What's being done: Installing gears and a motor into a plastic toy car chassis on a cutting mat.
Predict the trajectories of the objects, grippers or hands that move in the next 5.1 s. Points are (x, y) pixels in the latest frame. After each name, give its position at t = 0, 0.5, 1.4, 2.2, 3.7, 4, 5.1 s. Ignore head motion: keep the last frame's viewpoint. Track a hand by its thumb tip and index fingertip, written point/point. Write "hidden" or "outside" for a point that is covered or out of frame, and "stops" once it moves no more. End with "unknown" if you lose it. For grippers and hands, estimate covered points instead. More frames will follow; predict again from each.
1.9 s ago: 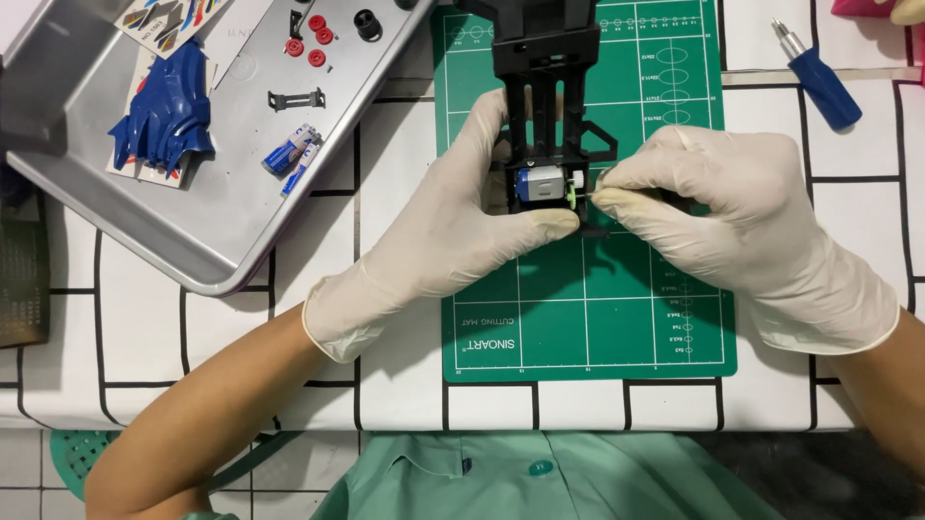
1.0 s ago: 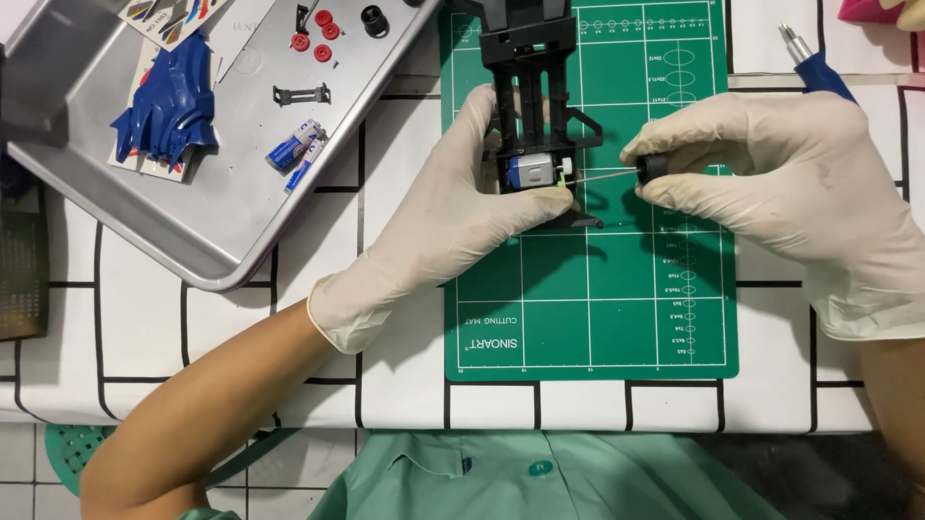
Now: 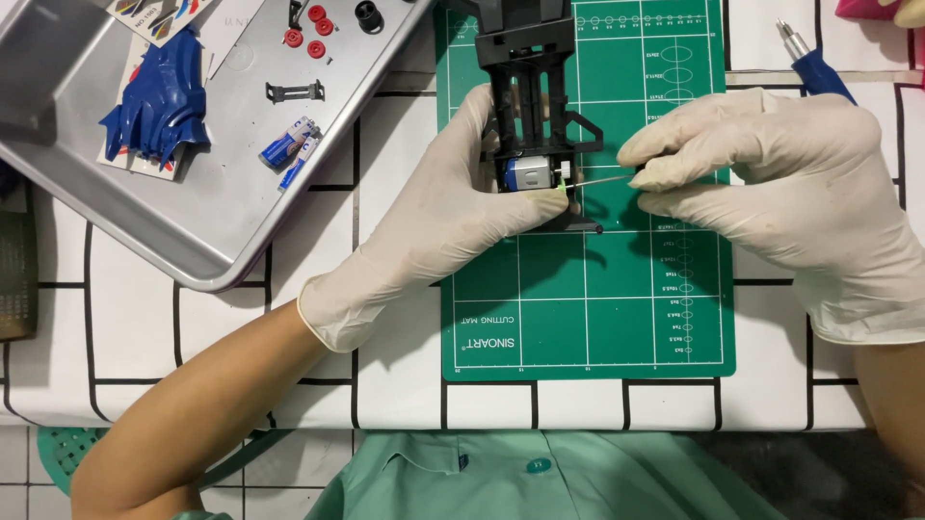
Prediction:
metal axle with black wheel: (636, 175) (633, 177) (626, 175) (619, 187) (608, 196) (605, 195) (598, 198)
right hand: (639, 200)/(648, 179) (636, 188)/(632, 153) (625, 215)/(620, 140) (609, 210)/(620, 165) (605, 221)/(614, 168) (603, 221)/(615, 172) (597, 221)/(603, 175)

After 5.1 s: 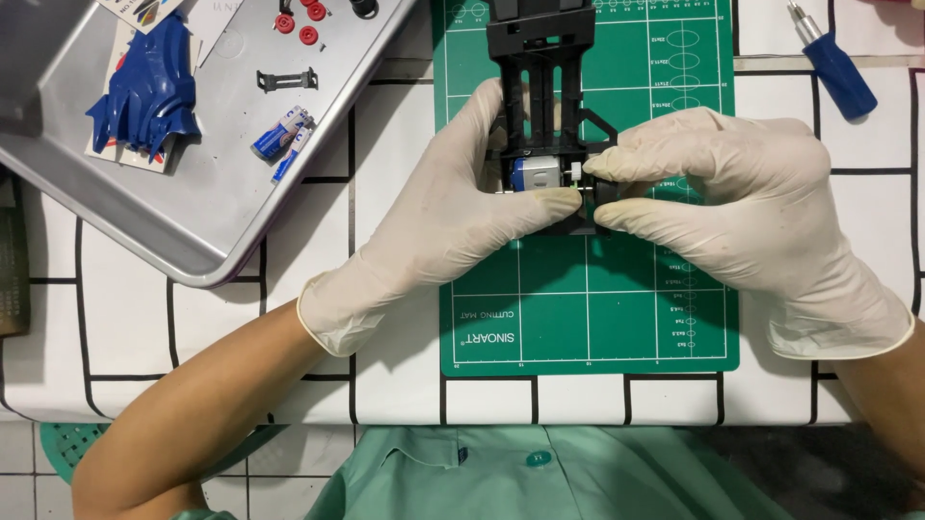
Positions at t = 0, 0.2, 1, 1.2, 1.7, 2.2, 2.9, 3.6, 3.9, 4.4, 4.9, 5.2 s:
black toy car chassis with motor: (543, 92) (546, 94) (550, 91) (549, 90) (544, 92) (543, 90) (544, 89) (554, 92) (580, 96) (613, 87) (646, 66) (662, 51)
metal axle with black wheel: (603, 189) (605, 190) (617, 182) (617, 183) (611, 188) (610, 185) (602, 189) (613, 179) (632, 175) (646, 173) (680, 142) (692, 130)
left hand: (578, 194)/(559, 118) (582, 195)/(560, 119) (560, 162)/(561, 129) (566, 192)/(566, 132) (574, 197)/(560, 127) (573, 193)/(559, 123) (572, 197)/(564, 120) (567, 197)/(569, 125) (580, 202)/(584, 126) (587, 199)/(576, 54) outside (364, 4)/outside
right hand: (601, 212)/(608, 165) (600, 216)/(612, 162) (607, 206)/(623, 153) (609, 210)/(621, 155) (609, 213)/(621, 165) (610, 212)/(624, 150) (600, 213)/(620, 169) (650, 174)/(659, 39) (589, 181)/(577, 88) (582, 187)/(600, 78) (606, 149)/(627, 47) (616, 133)/(646, 30)

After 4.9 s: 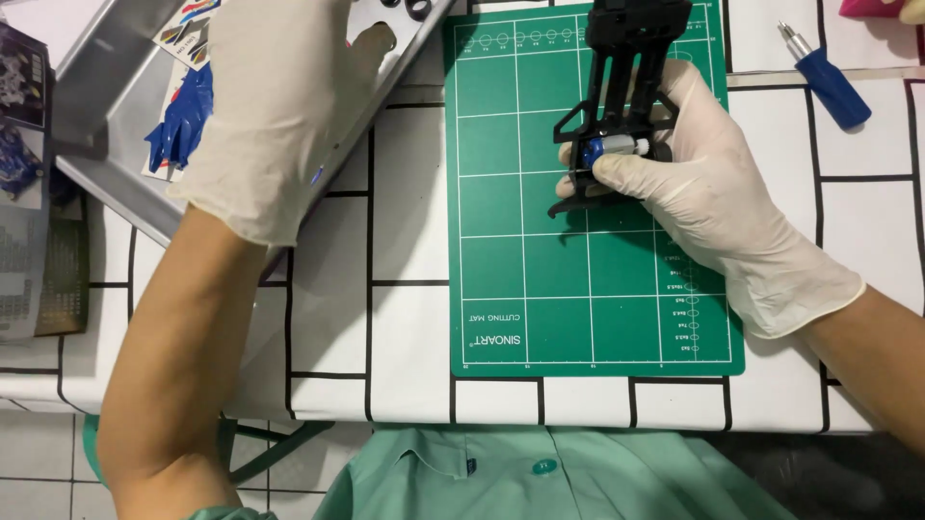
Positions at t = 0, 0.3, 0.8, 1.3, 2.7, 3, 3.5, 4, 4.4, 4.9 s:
black toy car chassis with motor: (624, 84) (639, 70) (635, 68) (632, 75) (619, 87) (622, 88) (623, 92) (632, 91) (623, 88) (632, 86)
black wheel hub: (386, 32) (386, 33) (431, 29) (545, 162) (542, 166) stops
left hand: (383, 19)/outside (377, 38)/outside (413, 64)/(450, 13) (548, 186)/(552, 148) (548, 193)/(551, 152) (550, 198)/(547, 154) stops
right hand: (591, 159)/(608, 67) (601, 145)/(625, 52) (605, 139)/(624, 63) (578, 175)/(613, 69) (577, 174)/(610, 83) (579, 176)/(616, 78) (580, 176)/(616, 82) (579, 186)/(630, 89) (580, 177)/(618, 88) (578, 179)/(628, 81)

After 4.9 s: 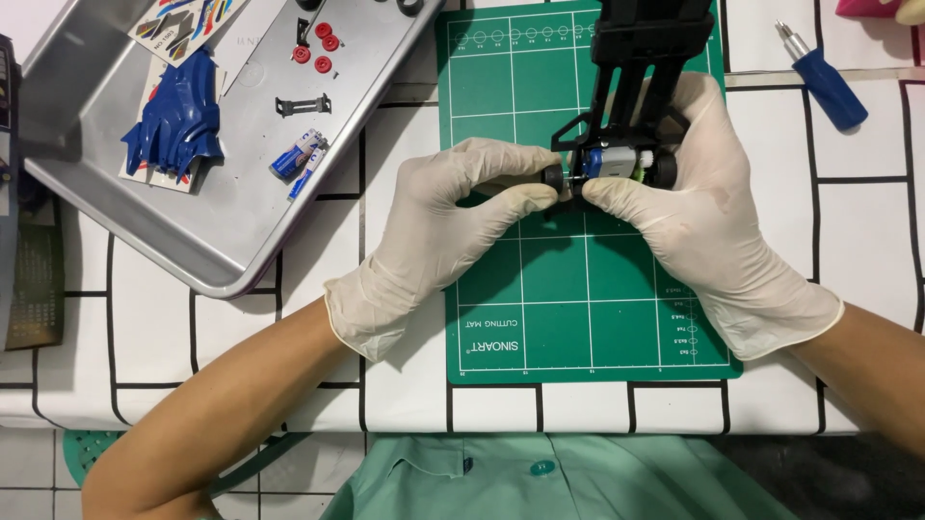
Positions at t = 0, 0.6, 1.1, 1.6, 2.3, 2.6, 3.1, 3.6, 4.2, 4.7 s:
black toy car chassis with motor: (636, 88) (627, 88) (632, 90) (623, 92) (623, 88) (631, 92) (625, 92) (625, 94) (621, 95) (619, 100)
right hand: (580, 184)/(631, 83) (581, 180)/(623, 85) (579, 185)/(624, 82) (576, 186)/(622, 82) (581, 177)/(612, 92) (578, 186)/(625, 81) (576, 185)/(615, 85) (575, 188)/(622, 94) (572, 189)/(616, 89) (569, 194)/(617, 98)

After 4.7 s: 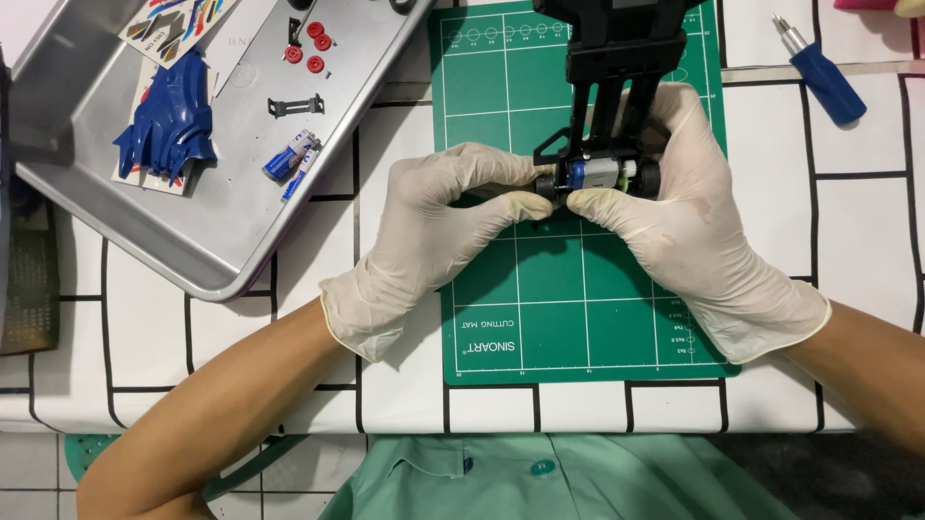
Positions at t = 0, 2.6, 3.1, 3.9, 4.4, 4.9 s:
black toy car chassis with motor: (614, 98) (643, 67) (653, 63) (640, 74) stops
metal axle with black wheel: (647, 179) (680, 144) (681, 143) (672, 151) stops
black wheel hub: (546, 186) (575, 154) (575, 150) (566, 161) stops
black rubber tire: (301, 3) hidden (551, 149) (556, 161) stops
right hand: (565, 193)/(612, 96) (579, 164)/(634, 61) (574, 163)/(639, 52) (570, 176)/(624, 61) (572, 180)/(621, 64) (571, 182)/(622, 69)

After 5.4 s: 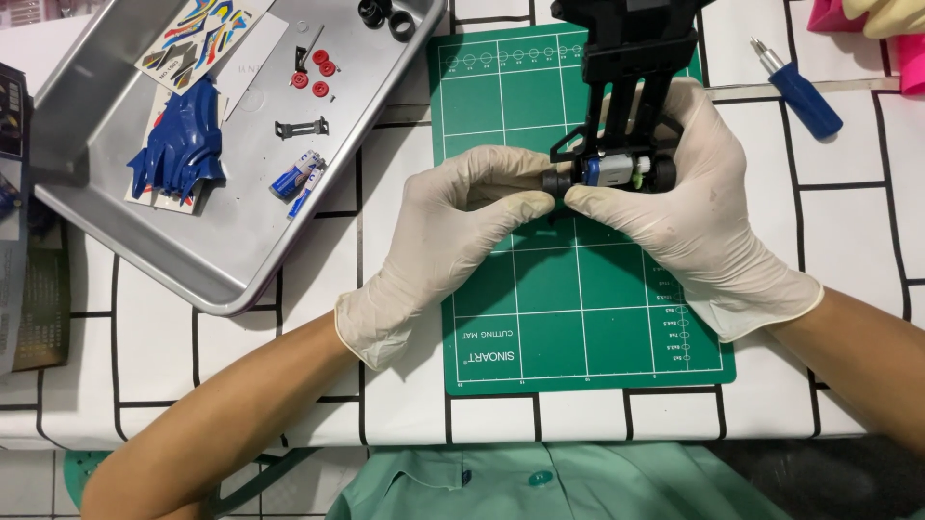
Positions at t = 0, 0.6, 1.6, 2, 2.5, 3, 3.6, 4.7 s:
black toy car chassis with motor: (629, 95) (624, 93) (614, 108) stops
left hand: (549, 204)/(548, 166) (549, 215)/(541, 163) (553, 228)/(538, 181) (552, 224)/(541, 181) (549, 225)/(536, 186) (549, 222)/(535, 178) (550, 226)/(540, 187) (543, 222)/(533, 181)

